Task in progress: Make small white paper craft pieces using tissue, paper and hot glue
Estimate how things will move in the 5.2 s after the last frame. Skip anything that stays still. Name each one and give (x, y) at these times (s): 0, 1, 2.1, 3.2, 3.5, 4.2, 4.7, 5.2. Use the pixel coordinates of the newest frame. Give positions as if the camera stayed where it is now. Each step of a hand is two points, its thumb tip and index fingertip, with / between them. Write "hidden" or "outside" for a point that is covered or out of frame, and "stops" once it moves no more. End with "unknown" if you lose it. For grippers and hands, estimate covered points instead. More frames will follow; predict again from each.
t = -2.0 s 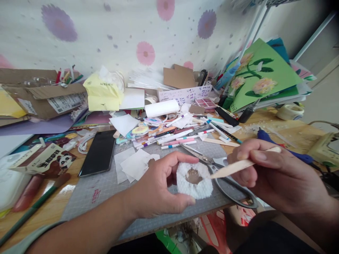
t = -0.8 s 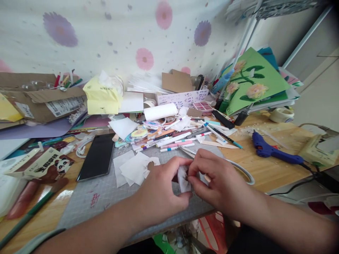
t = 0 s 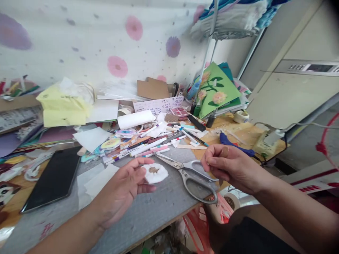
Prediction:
white tissue-wrapped cardboard piece: (155, 172) (131, 203) (127, 205) stops
wooden craft stick: (221, 159) (258, 169) (215, 189) (201, 193) (202, 190) (216, 216) (215, 222) (214, 210)
left hand: (148, 167)/(153, 163) (127, 193)/(132, 192) (204, 214)/(209, 210) (191, 215)/(191, 233) (171, 214)/(170, 235) (175, 224)/(175, 240) (174, 233)/(181, 237) (176, 228)/(179, 243)
right hand: (206, 160)/(210, 164) (230, 164)/(226, 162) (205, 148)/(197, 159) (198, 143)/(186, 156) (204, 181)/(192, 195) (201, 235)/(198, 245) (203, 241)/outside (201, 228)/(200, 239)

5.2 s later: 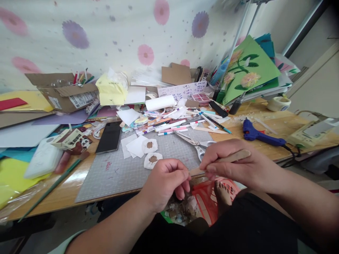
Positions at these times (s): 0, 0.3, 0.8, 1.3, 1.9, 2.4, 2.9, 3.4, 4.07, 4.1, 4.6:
wooden craft stick: (219, 164) (216, 167) (219, 163) (218, 159) (214, 161) (213, 159) (212, 157) (212, 157) (212, 156) (212, 156) (215, 157)
left hand: (187, 173)/(189, 181) (185, 177)/(188, 180) (190, 175)/(188, 180) (190, 175)/(189, 177) (187, 175)/(185, 178) (186, 171)/(188, 175) (189, 169)/(188, 174) (189, 167)/(189, 174) (187, 172)/(188, 177) (187, 172)/(188, 177) (189, 171)/(190, 179)
right hand: (206, 168)/(204, 175) (202, 171)/(200, 178) (207, 167)/(205, 172) (206, 163)/(205, 168) (203, 163)/(200, 168) (197, 162)/(198, 167) (196, 160)/(198, 164) (196, 160)/(200, 166) (197, 158)/(201, 163) (197, 158)/(201, 163) (205, 160)/(206, 159)

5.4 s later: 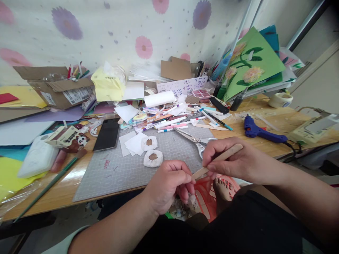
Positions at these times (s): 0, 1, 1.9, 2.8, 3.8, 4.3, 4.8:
wooden craft stick: (216, 162) (217, 163) (218, 165) (217, 163) (216, 161) (215, 159) (212, 157)
left hand: (191, 180)/(192, 182) (192, 179)/(192, 182) (190, 182)/(190, 180) (188, 182)/(190, 179) (189, 178)/(189, 178) (189, 179)/(192, 180) (191, 171)/(189, 179)
right hand: (206, 169)/(208, 168) (211, 173)/(209, 171) (213, 175)/(211, 173) (212, 174)/(210, 172) (210, 169)/(208, 169) (209, 166)/(208, 166) (209, 154)/(207, 154)

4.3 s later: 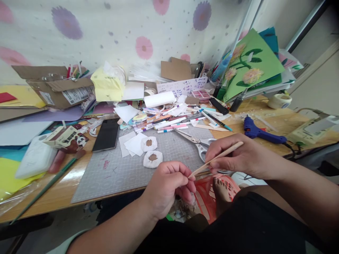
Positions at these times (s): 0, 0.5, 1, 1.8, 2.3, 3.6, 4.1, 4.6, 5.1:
wooden craft stick: (215, 160) (212, 158) (201, 153) (201, 158) (200, 159) (198, 169) (198, 170) (198, 169) (199, 172)
left hand: (190, 181)/(192, 181) (191, 172)/(189, 180) (185, 167)/(181, 176) (188, 168)/(186, 180) (193, 166)/(195, 186) (189, 180)/(191, 192) (188, 187)/(194, 193) (187, 195)/(195, 193) (190, 186)/(195, 196)
right hand: (209, 167)/(209, 167) (209, 155)/(208, 155) (228, 133)/(232, 138) (216, 148)/(210, 145) (216, 150)/(208, 150) (213, 156)/(207, 159) stops

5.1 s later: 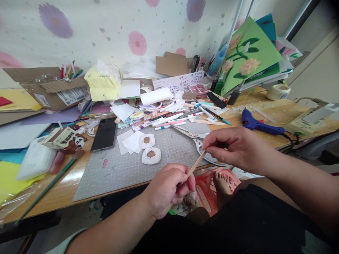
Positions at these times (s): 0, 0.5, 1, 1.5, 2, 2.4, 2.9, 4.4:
left hand: (187, 180)/(192, 189) (185, 187)/(196, 187) (190, 175)/(196, 192) (188, 180)/(195, 193) (190, 178)/(196, 194) (190, 182)/(193, 190) (191, 179)/(199, 192) (196, 187)/(212, 178)
right hand: (208, 151)/(204, 153) (208, 149)/(206, 152) (210, 152)/(204, 155) (210, 152)/(205, 156) (212, 155)/(205, 160) (209, 154)/(204, 159) (209, 154)/(206, 157) (213, 147)/(210, 150)

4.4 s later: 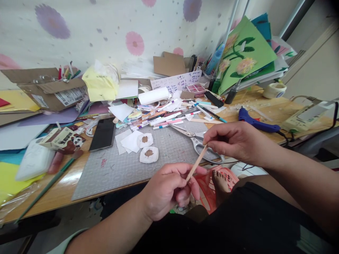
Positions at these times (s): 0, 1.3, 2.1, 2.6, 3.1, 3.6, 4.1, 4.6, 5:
left hand: (192, 183)/(207, 175) (190, 176)/(194, 187) (188, 178)/(197, 188) (186, 188)/(198, 187) (192, 169)/(201, 188) (194, 173)/(203, 183) (193, 175)/(203, 185) (199, 178)/(199, 192) (195, 174)/(198, 185)
right hand: (208, 145)/(206, 147) (205, 147)/(203, 150) (205, 148)/(202, 152) (204, 147)/(202, 152) (204, 147)/(202, 151) (206, 146)/(205, 150) (206, 147)/(205, 151) (204, 150)/(203, 154) (207, 148)/(207, 153)

